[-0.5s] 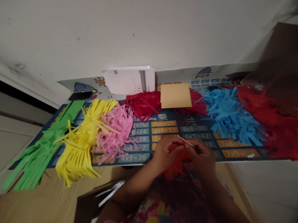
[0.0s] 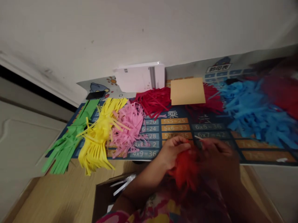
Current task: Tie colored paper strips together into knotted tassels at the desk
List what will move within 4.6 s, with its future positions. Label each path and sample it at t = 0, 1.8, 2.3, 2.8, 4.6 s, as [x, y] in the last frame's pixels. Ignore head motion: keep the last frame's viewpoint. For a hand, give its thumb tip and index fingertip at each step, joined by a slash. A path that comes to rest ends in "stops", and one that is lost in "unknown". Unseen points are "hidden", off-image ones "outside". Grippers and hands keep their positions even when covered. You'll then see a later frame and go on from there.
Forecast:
orange paper tassel: [186, 168] [181, 158] hidden hidden [177, 172]
left hand: [191, 143]/[187, 142] [201, 183]/[201, 186] unknown

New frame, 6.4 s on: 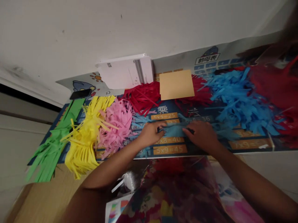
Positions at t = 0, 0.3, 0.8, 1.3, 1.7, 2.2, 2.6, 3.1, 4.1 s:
blue fringed paper sheet: [175, 130] [175, 129] [176, 130] [184, 129] [176, 128] [175, 125] stops
left hand: [163, 131]/[166, 126] [167, 126]/[164, 128] [167, 126]/[164, 130] [172, 134]/[169, 135] [168, 131]/[169, 128] [166, 124]/[166, 128] [168, 124]/[164, 127] [172, 128]/[171, 128] [165, 123]/[164, 125]
right hand: [185, 128]/[187, 131] [184, 125]/[187, 129] [183, 125]/[188, 130] [196, 124]/[194, 119] [187, 135]/[181, 129] [183, 123]/[185, 125] [183, 123]/[187, 125] [183, 127]/[182, 128] [186, 122]/[186, 123]

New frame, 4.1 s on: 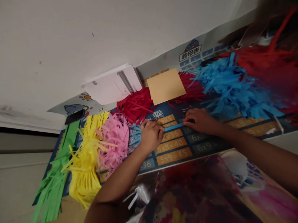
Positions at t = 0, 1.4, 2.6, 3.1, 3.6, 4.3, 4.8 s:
blue fringed paper sheet: [174, 127] [173, 127] [202, 167] [187, 183] [178, 185] [175, 171] [181, 164]
left hand: [163, 128]/[163, 130] [164, 129]/[164, 129] [180, 150]/[184, 148] [188, 165]/[191, 162] [172, 152]/[170, 151] [176, 146]/[177, 147] [184, 156]/[185, 156]
right hand: [184, 123]/[185, 123] [183, 122]/[184, 123] [187, 154]/[187, 152] [187, 166]/[190, 156] [202, 88]/[207, 89] [182, 147]/[179, 145] [191, 154]/[191, 152]

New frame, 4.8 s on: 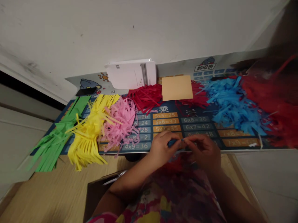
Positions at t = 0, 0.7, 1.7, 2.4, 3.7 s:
blue fringed paper sheet: [176, 146] [177, 146] [183, 148] [184, 144] [186, 164]
left hand: [180, 139]/[181, 140] [181, 141]/[181, 137] [183, 146]/[186, 146] [187, 142]/[186, 142] [202, 143]/[197, 147]
right hand: [186, 139]/[186, 140] [184, 140]/[184, 140] [187, 145]/[188, 147] [186, 142]/[187, 144] [202, 133]/[199, 137]

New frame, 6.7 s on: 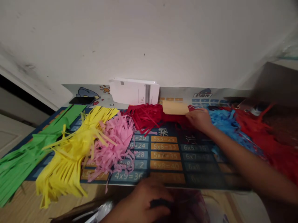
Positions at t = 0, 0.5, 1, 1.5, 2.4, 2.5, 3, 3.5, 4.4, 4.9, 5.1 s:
red fringed paper sheet: hidden [160, 111] [160, 111] [168, 110] [164, 94] [160, 92] [181, 117] [182, 170] [176, 163] [176, 158] [176, 156]
tan square paper pad: [176, 108] [199, 105] [208, 109] stops
left hand: [172, 217]/[176, 206] [170, 196]/[173, 194] [169, 196]/[172, 195] [167, 116]/[164, 103] [143, 91]/[154, 80] [136, 88]/[147, 75] [146, 119]/[167, 111] [164, 164]/[168, 160] [165, 171]/[165, 167] [166, 158]/[162, 162] [166, 158]/[162, 162]
right hand: [189, 114]/[188, 116] [200, 108]/[197, 104] [176, 118]/[174, 117] [174, 103]/[173, 102] unknown

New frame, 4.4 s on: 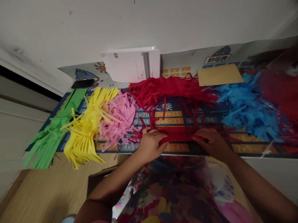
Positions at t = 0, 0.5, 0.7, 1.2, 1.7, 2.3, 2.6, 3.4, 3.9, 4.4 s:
red fringed paper sheet: [177, 133] [177, 129] [178, 127] [178, 127] [182, 131] [183, 132] [185, 130] [183, 125] [182, 123] [185, 125]
left hand: [167, 142]/[168, 138] [168, 131]/[165, 134] [168, 130]/[165, 135] [169, 129]/[167, 128] [168, 140]/[172, 134] [166, 138]/[168, 138] [172, 140]/[172, 134] [170, 131]/[168, 133] [170, 126]/[165, 131] [171, 131]/[174, 131]
right hand: [192, 136]/[192, 140] [189, 128]/[193, 135] [188, 128]/[194, 134] [188, 127]/[194, 131] [192, 141]/[186, 138] [192, 140]/[189, 135] [194, 136]/[190, 135] [191, 130]/[192, 133] [189, 125]/[194, 130] [194, 126]/[192, 125]

